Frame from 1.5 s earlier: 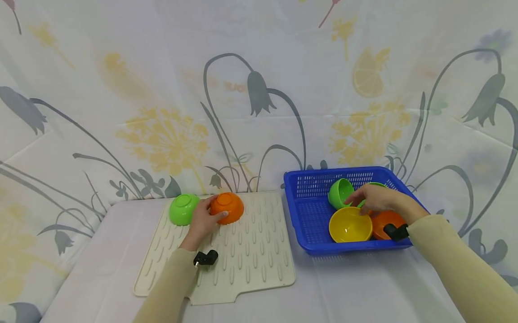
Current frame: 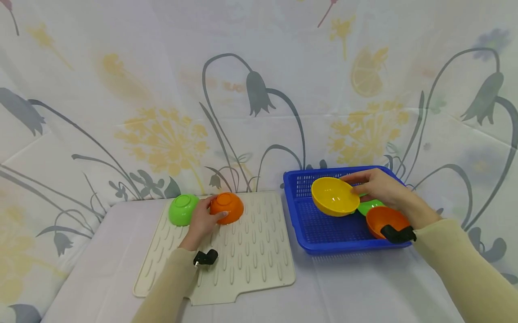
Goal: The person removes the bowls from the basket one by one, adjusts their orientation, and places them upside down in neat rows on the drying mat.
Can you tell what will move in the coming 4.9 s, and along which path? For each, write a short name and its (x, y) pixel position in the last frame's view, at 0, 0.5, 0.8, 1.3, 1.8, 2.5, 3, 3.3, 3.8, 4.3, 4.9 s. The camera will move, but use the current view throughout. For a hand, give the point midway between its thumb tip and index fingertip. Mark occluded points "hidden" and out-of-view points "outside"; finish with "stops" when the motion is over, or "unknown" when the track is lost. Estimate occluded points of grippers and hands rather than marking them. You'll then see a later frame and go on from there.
yellow plastic bowl: (335, 196) (323, 203) (315, 211) (300, 222) (290, 230) (279, 238) (270, 240) (266, 237) (266, 241) (263, 246) (253, 237)
left hand: (224, 203) (225, 203) (225, 204) (224, 205) (237, 218) (267, 238) (261, 242) (258, 245) (258, 249) (252, 242) (249, 235)
right hand: (346, 186) (334, 191) (327, 197) (313, 207) (304, 215) (294, 220) (288, 226) (282, 226) (276, 230) (275, 232) (271, 233)

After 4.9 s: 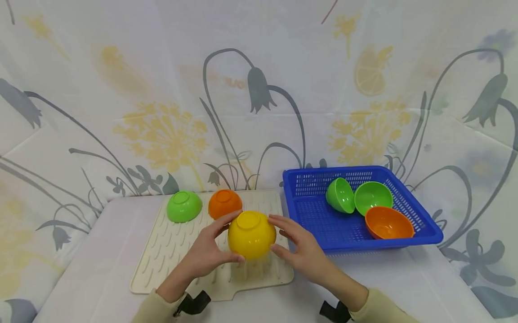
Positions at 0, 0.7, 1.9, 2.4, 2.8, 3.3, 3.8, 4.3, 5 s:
yellow plastic bowl: (252, 235) (249, 218) (260, 206) stops
left hand: (247, 233) (248, 217) (257, 204) (258, 203) (261, 203) (261, 204) (260, 204) stops
right hand: (270, 232) (261, 216) (270, 204) (270, 201) (270, 201) (260, 193) (274, 169) (320, 158) (337, 183)

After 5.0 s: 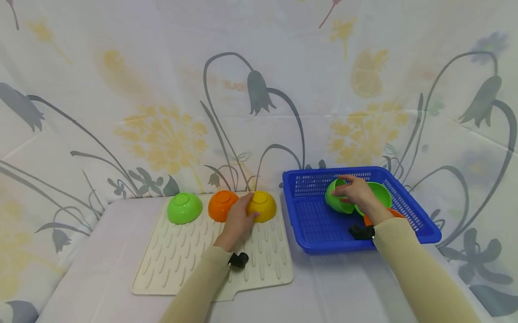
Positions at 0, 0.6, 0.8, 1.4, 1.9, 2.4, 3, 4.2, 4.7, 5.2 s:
green plastic bowl: (339, 196) (329, 195) (329, 196) (306, 191) (286, 198) (278, 204) (271, 212) (265, 216) (265, 210) (267, 212)
left hand: (258, 202) (258, 202) (258, 202) (266, 192) (277, 192) (270, 199) (262, 208) (268, 209) (267, 207) (262, 212)
right hand: (336, 183) (332, 186) (330, 190) (320, 196) (309, 205) (302, 215) (291, 208) (269, 202) (273, 196) (280, 203)

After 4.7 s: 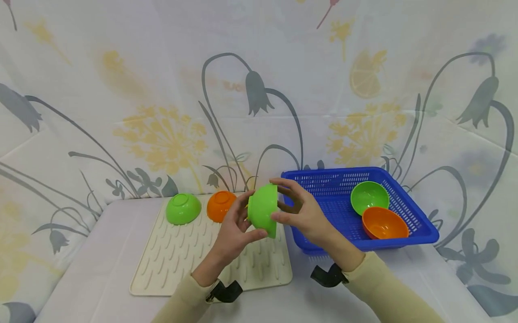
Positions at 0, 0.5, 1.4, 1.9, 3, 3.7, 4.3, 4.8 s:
green plastic bowl: (263, 211) (265, 213) (256, 228) (243, 234) (196, 236) (173, 243) stops
left hand: (265, 208) (260, 212) (256, 227) (243, 233) (196, 234) (175, 242) stops
right hand: (271, 196) (278, 204) (266, 224) (252, 232) (210, 231) (193, 243) stops

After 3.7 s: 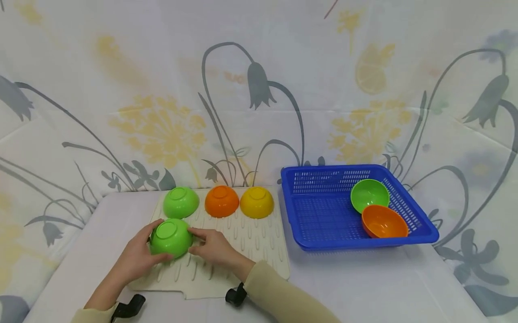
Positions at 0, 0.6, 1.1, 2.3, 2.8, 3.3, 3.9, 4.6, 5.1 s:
green plastic bowl: (370, 195) (370, 195) (370, 195) (370, 195) (370, 195) (370, 196) (370, 196) (365, 186) (342, 190)
right hand: (191, 239) (190, 242) (193, 238) (285, 164) (353, 162) (367, 182) (369, 181) (368, 166) (350, 174)

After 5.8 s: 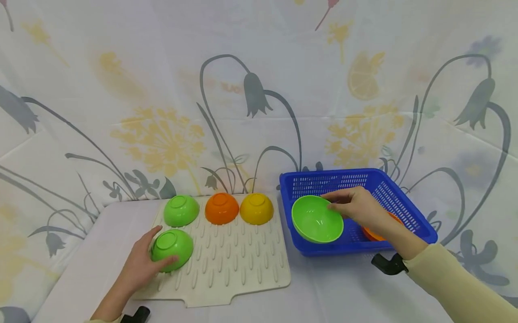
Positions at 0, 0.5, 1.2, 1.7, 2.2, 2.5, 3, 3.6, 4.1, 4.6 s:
green plastic bowl: (317, 219) (305, 235) (278, 251) (271, 250) (264, 251) (257, 246) (259, 250) (253, 250) stops
left hand: (174, 239) (193, 229) (257, 252) (261, 244) (258, 243) (255, 241) (260, 243) (259, 246) (250, 244) (255, 247)
right hand: (327, 203) (315, 217) (290, 231) (286, 232) (279, 235) (275, 227) (250, 243) (260, 235) (264, 237) (256, 245)

